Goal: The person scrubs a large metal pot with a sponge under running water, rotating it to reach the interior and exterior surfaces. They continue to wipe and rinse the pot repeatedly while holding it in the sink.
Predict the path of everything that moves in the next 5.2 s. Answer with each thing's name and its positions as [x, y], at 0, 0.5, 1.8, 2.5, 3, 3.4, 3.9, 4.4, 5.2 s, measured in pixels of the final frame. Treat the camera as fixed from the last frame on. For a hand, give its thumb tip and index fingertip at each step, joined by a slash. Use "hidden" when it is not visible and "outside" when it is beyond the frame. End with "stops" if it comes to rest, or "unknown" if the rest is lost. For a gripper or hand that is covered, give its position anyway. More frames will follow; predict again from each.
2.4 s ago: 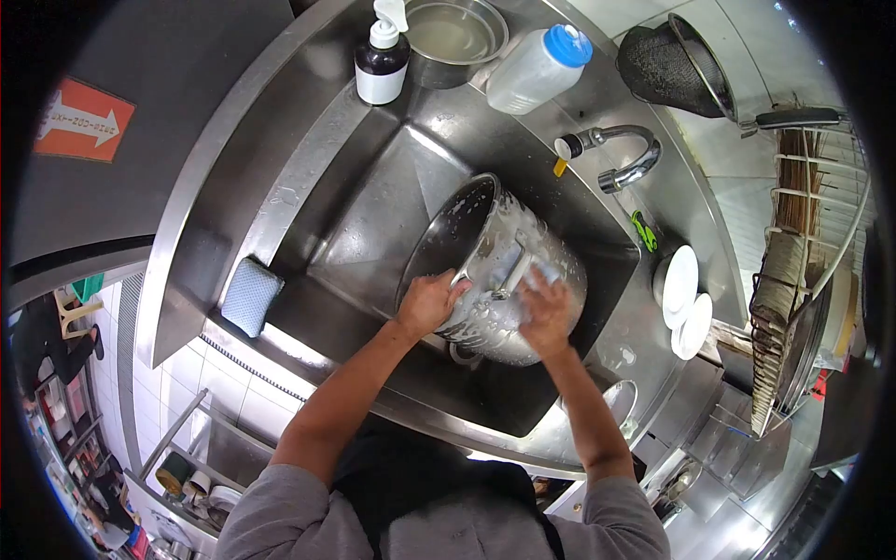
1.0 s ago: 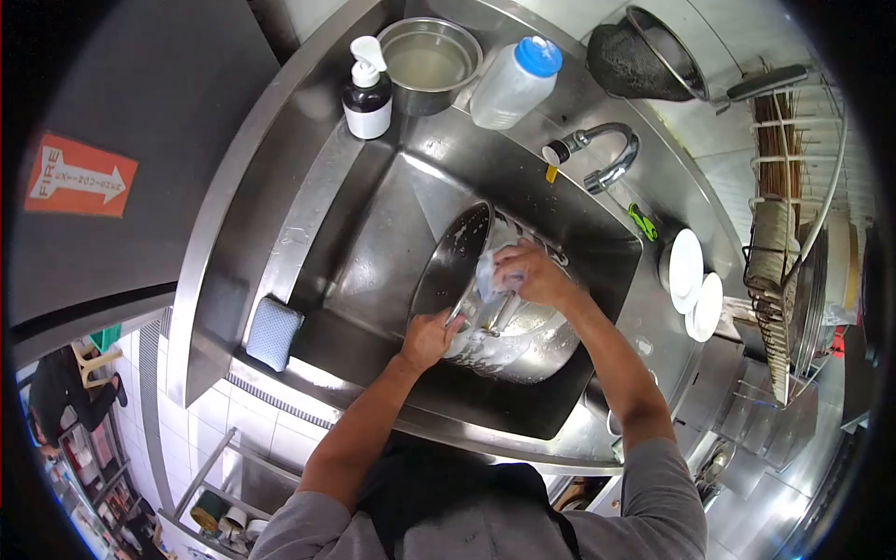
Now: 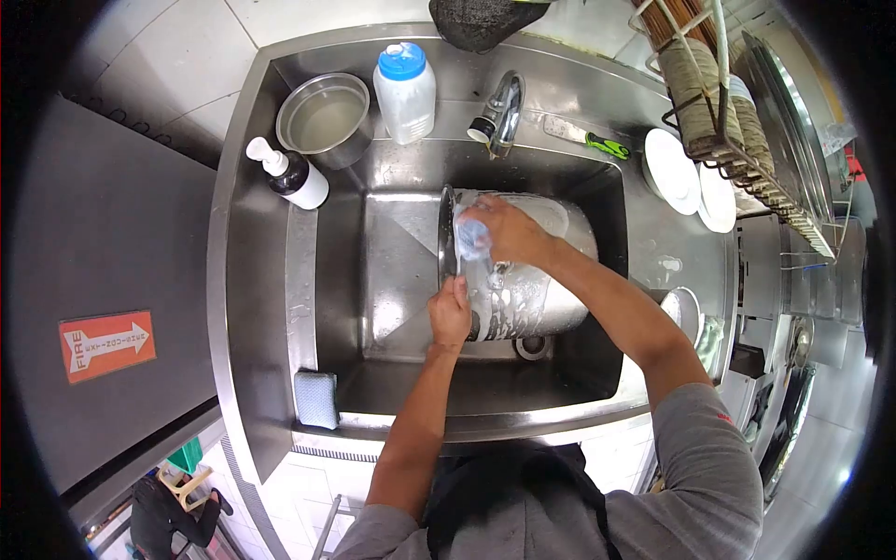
large metal pot: [518, 269] [512, 263] [534, 250] [560, 277] [545, 311] [541, 326] [538, 334] [531, 338] [509, 321]
soapy light blue sponge: [473, 238] [469, 199] [533, 254] [573, 223] [531, 321] [561, 364] [659, 300] [574, 360] [479, 296]
left hand: [460, 278]/[461, 288] [454, 283]/[457, 293] [481, 179]/[455, 165] [504, 281]/[497, 285] [498, 316]/[484, 314] [500, 307]/[488, 312] [495, 333]/[490, 323] [456, 326]/[444, 324] [456, 302]/[451, 303]
right hand: [483, 242]/[469, 225] [493, 207]/[471, 187] [526, 275]/[543, 250] [568, 235]/[572, 217] [547, 327]/[548, 311] [564, 372]/[580, 355] [647, 314]/[672, 293] [573, 371]/[586, 333] [492, 304]/[476, 282]

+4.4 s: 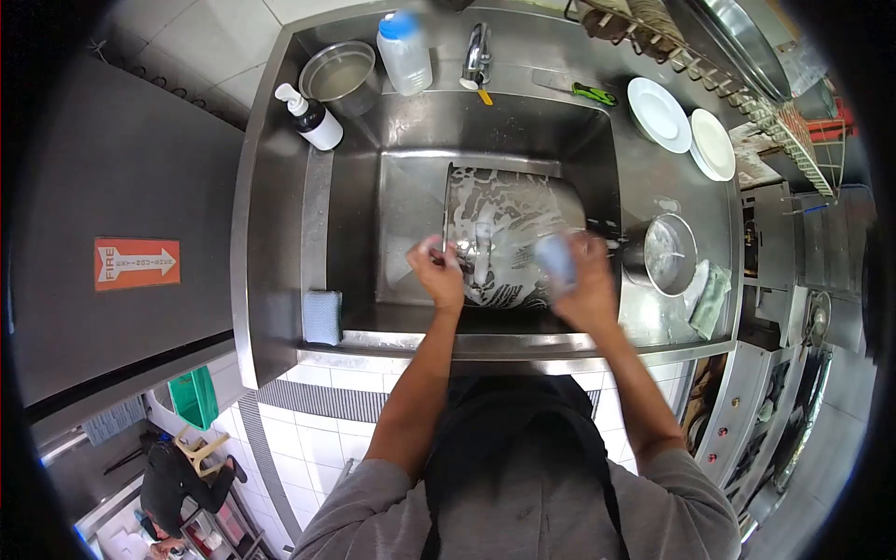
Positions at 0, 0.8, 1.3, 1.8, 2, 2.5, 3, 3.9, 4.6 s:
large metal pot: [511, 238] [497, 234] [486, 230] [488, 228] [487, 229] [485, 228] [488, 228] [492, 225] [481, 224]
soapy light blue sponge: [554, 260] [473, 219] [516, 204] [481, 239] [486, 252] [481, 247] [476, 219] [454, 230] [451, 245]
left hand: [450, 242]/[438, 239] [452, 225]/[450, 230] [439, 226]/[448, 235] [438, 224]/[448, 235] [438, 226]/[448, 237] [434, 220]/[446, 233] [435, 217]/[448, 231] [434, 233]/[438, 237] [425, 237]/[437, 242]
right hand: [555, 273]/[563, 233] [486, 227]/[469, 205] [525, 218]/[510, 193] [495, 252]/[472, 233] [500, 260]/[472, 246] [488, 259]/[471, 241] [489, 231]/[470, 209] [478, 234]/[458, 239] [468, 242]/[453, 247]

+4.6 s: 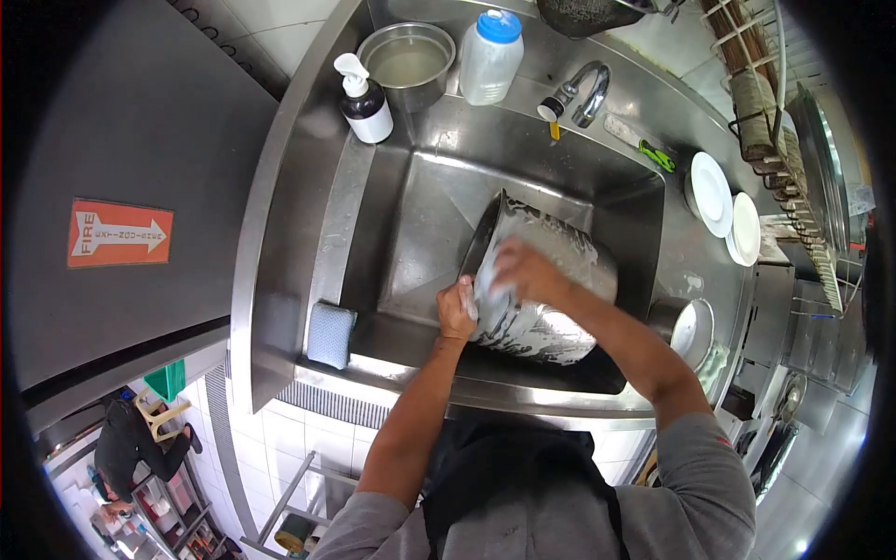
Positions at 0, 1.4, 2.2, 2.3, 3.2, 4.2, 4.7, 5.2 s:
large metal pot: [538, 280] [510, 228] [547, 237] [550, 239] [551, 224] [555, 224] [547, 218] [533, 221]
soapy light blue sponge: [491, 287] [590, 243] [680, 315] [682, 316] [554, 218] [609, 243] [598, 264] [623, 200]
left hand: [466, 273]/[474, 277] [455, 247]/[455, 252] [489, 230]/[483, 234] [498, 231]/[493, 233] [501, 205]/[497, 218] [505, 196]/[492, 206] stops
right hand: [510, 287]/[495, 291] [583, 260]/[598, 233] [660, 323]/[674, 303] [672, 327]/[686, 311] [554, 220]/[555, 197] [603, 257]/[616, 222] [589, 281]/[601, 242] [614, 212]/[627, 189]

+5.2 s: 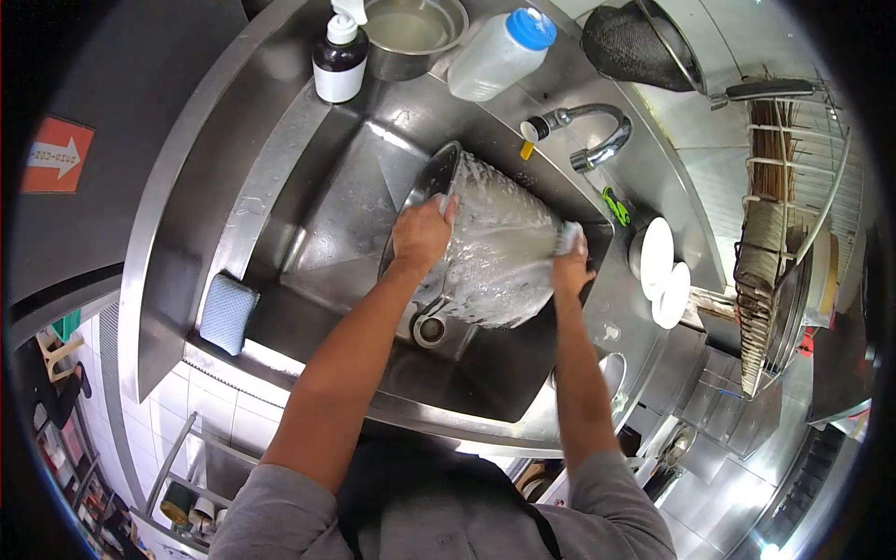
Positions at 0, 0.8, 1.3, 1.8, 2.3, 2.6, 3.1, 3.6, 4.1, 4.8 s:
large metal pot: [476, 238] [471, 243] [489, 245] [495, 264] [506, 261] [499, 268] [482, 279] [502, 269] [503, 263] [485, 273]
soapy light blue sponge: [568, 238] [481, 161] [472, 209] [556, 258] [570, 236] [489, 205] [492, 194] [475, 187] [572, 253] [510, 227]
left hand: [456, 200]/[438, 211] [434, 208]/[432, 225] [438, 243]/[428, 251] [438, 289]/[426, 284] [475, 233]/[457, 236] [459, 254]/[448, 264] [435, 280]/[430, 293] [440, 277]/[437, 293] [464, 231]/[459, 224] [423, 264]/[413, 262]
right hand: [555, 246]/[576, 229] [468, 180]/[486, 161] [467, 223]/[477, 189] [547, 261]/[565, 239] [565, 246]/[579, 230] [492, 217]/[497, 196] [484, 210]/[498, 191] [466, 228]/[484, 193] [560, 262]/[584, 249] [512, 245]/[523, 229]

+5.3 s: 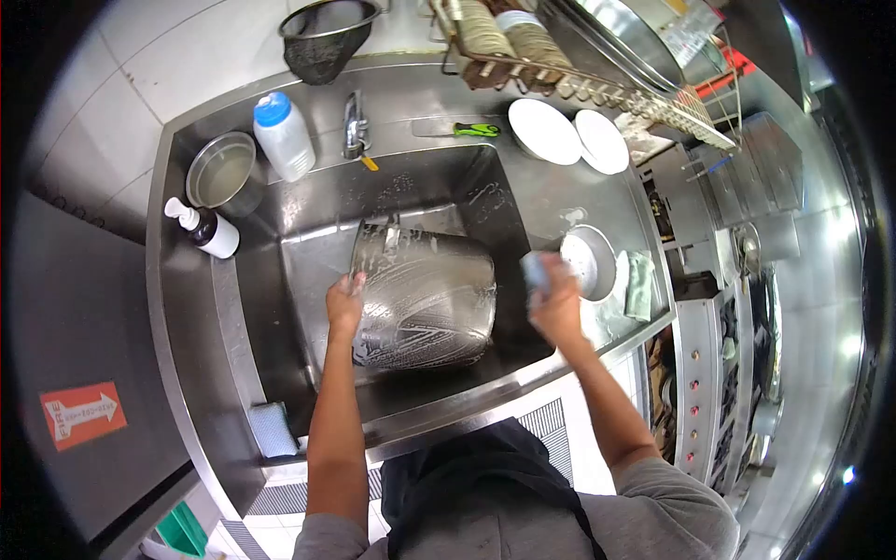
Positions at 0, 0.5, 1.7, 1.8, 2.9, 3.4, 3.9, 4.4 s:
large metal pot: [423, 297] [424, 278] [417, 265] [417, 267] [420, 262] [419, 256] [431, 289] [419, 292]
soapy light blue sponge: [535, 274] [577, 242] [382, 280] [450, 207] [467, 265] [406, 211] [424, 242] [465, 292]
left hand: [366, 274]/[361, 279] [367, 277]/[365, 284] [362, 289]/[369, 296] [362, 296]/[369, 302] [362, 279]/[355, 290] [367, 279]/[362, 289] [377, 271]/[371, 282] [365, 283]/[362, 295]
right hand: [538, 292]/[544, 258] [570, 262]/[564, 245] [392, 298]/[377, 273] [445, 226]/[446, 209] [474, 289]/[468, 256] [416, 222]/[411, 200] [430, 258]/[437, 241] [464, 309]/[469, 280]

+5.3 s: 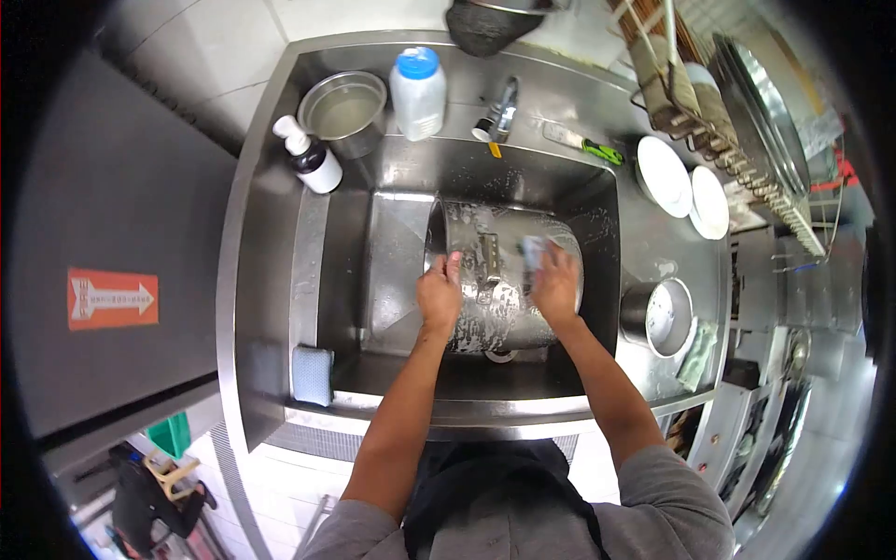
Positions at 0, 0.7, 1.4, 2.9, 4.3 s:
large metal pot: [501, 277] [492, 271] [492, 267] [487, 256] [495, 251]
soapy light blue sponge: [533, 253] [452, 264] [466, 259] hidden [489, 220]
left hand: [456, 254]/[448, 266] [448, 281]/[454, 286] [472, 291]/[461, 287] [480, 287]/[450, 277] [485, 297]/[454, 281]
right hand: [540, 270]/[539, 248] [455, 289]/[463, 264] [460, 284]/[474, 270] [458, 218]/[466, 210] [493, 237]/[492, 210]

